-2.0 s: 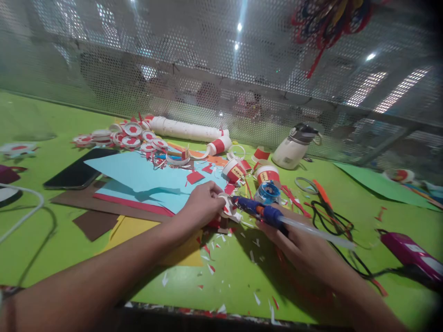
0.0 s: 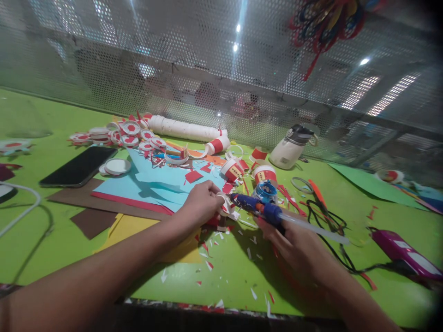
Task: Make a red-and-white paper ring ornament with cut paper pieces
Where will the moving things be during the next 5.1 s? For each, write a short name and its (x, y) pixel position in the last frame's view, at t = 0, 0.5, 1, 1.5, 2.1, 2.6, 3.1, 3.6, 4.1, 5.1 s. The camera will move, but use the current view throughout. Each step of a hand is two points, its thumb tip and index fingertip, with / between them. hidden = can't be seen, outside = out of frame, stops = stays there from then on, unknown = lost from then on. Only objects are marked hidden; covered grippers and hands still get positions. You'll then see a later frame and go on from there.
blue hot glue gun: (265, 211) (263, 212) (267, 210) (342, 173) (306, 192) (308, 197) stops
red-and-white paper ring ornament: (226, 205) (225, 205) (226, 205) (225, 205) (230, 202) (233, 207) (230, 209) (230, 208) (231, 208) (236, 213)
left hand: (222, 203)/(222, 197) (223, 202)/(222, 197) (221, 204)/(222, 197) (223, 205)/(224, 198) (230, 200)/(228, 193) (236, 202)/(233, 200) (235, 208)/(234, 203) (231, 213)/(233, 199) (229, 211)/(231, 199) (234, 216)/(236, 207)
right hand: (260, 218)/(262, 229) (258, 218)/(258, 226) (262, 220)/(264, 228) (322, 182)/(321, 187) (306, 200)/(308, 197) (245, 207)/(245, 210) (240, 210)/(239, 215) (238, 210)/(241, 214) (242, 202)/(240, 207) (246, 205)/(245, 201)

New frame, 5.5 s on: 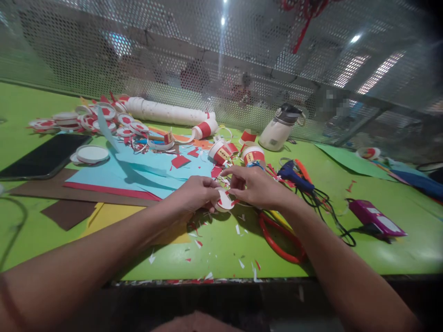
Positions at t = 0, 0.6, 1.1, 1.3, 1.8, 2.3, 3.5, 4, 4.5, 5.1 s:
red-and-white paper ring ornament: (224, 199) (223, 203) (223, 204) (223, 204) (222, 204) (222, 202) (220, 203) (219, 206) (220, 199) (220, 177)
left hand: (223, 198)/(224, 194) (223, 201)/(224, 199) (223, 201)/(224, 199) (225, 199)/(224, 199) (224, 199)/(223, 198) (222, 200)/(224, 196) (225, 199)/(228, 183) (225, 203)/(233, 183) (230, 193)/(230, 180) (220, 181)/(217, 179)
right hand: (233, 191)/(221, 179) (232, 193)/(219, 184) (231, 193)/(218, 187) (230, 193)/(217, 185) (231, 193)/(219, 187) (232, 187)/(223, 175) (224, 189)/(217, 179) (224, 192)/(218, 177) (228, 191)/(219, 171) (230, 173)/(228, 160)

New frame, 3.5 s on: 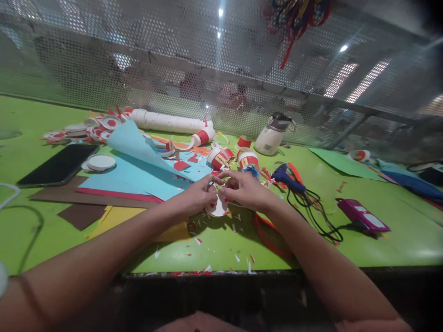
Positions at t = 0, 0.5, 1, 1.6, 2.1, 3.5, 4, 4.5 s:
red-and-white paper ring ornament: (217, 204) (216, 206) (217, 200) (217, 180) (216, 180) (213, 181) (214, 181) (211, 179)
left hand: (221, 200)/(224, 185) (221, 203)/(228, 186) (225, 194)/(226, 183) (216, 184)/(213, 182) (215, 182)/(211, 180) (213, 182)/(208, 183) (215, 182)/(210, 182) (210, 179)/(206, 178)
right hand: (220, 191)/(215, 183) (220, 193)/(215, 181) (223, 193)/(216, 175) (225, 177)/(224, 165) (223, 184)/(220, 172) (288, 184)/(288, 185) (286, 186)/(287, 182) unknown

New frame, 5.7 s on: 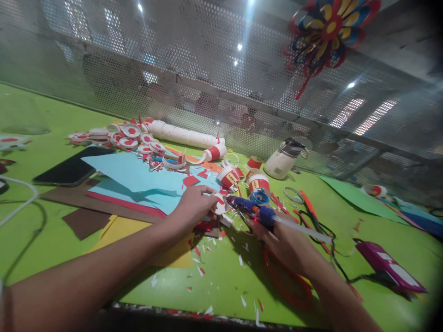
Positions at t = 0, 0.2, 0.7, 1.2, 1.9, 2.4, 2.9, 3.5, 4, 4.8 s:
blue hot glue gun: (259, 212) (258, 213) (257, 215) (255, 216) (256, 214) (260, 213) (312, 186) (297, 200) (295, 204) (302, 212)
red-and-white paper ring ornament: (219, 205) (220, 205) (219, 206) (219, 206) (219, 206) (219, 205) (221, 204) (224, 202) (223, 204) (226, 216)
left hand: (216, 204)/(218, 197) (216, 204)/(218, 197) (215, 204)/(218, 197) (217, 204)/(220, 199) (216, 204)/(220, 200) (215, 204)/(220, 200) (217, 206)/(220, 200) (223, 204)/(222, 199) (222, 206)/(222, 200) (226, 219)/(231, 213)
right hand: (253, 221)/(262, 235) (252, 220)/(255, 228) (252, 222)/(252, 226) (250, 222)/(251, 229) (251, 221)/(250, 224) (255, 220)/(254, 223) (295, 194)/(298, 203) (291, 209)/(296, 209) (298, 202)/(303, 198) (234, 216)/(233, 219)

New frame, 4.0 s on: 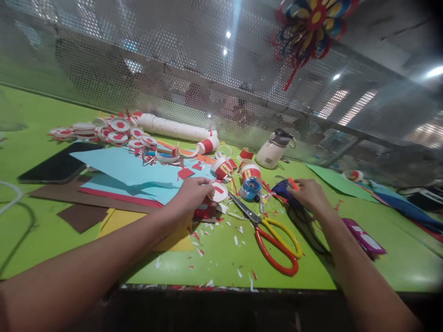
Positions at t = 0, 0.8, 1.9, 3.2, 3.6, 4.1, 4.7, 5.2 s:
red-and-white paper ring ornament: (218, 192) (221, 203) stops
left hand: (217, 194)/(217, 188) (222, 205)/(225, 200) (219, 204)/(224, 198) (221, 203)/(224, 200) (224, 201)/(225, 200) (223, 203)/(226, 199) (225, 202)/(228, 201) (222, 205)/(226, 201)
right hand: (287, 188)/(291, 184) (228, 203)/(228, 206) (231, 201)/(228, 203) (227, 199)/(222, 195) (226, 196)/(223, 196) (240, 190)/(239, 187) (239, 197)/(238, 195) (235, 200)/(235, 202)

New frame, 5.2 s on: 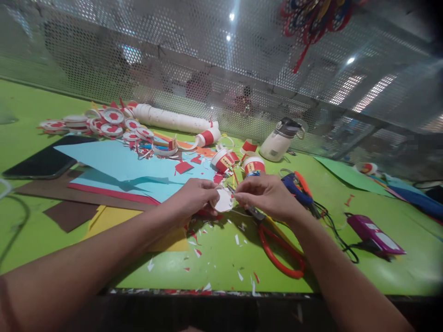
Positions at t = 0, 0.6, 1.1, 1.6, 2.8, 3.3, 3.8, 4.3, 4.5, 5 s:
right hand: (236, 197)/(236, 198) (234, 197)/(225, 183) (233, 197)/(223, 183) (233, 196)/(224, 183) (233, 192)/(235, 198) (233, 195)/(237, 202) (235, 195)/(236, 203) (234, 195)/(237, 198) (242, 184)/(243, 189) (232, 193)/(230, 186)

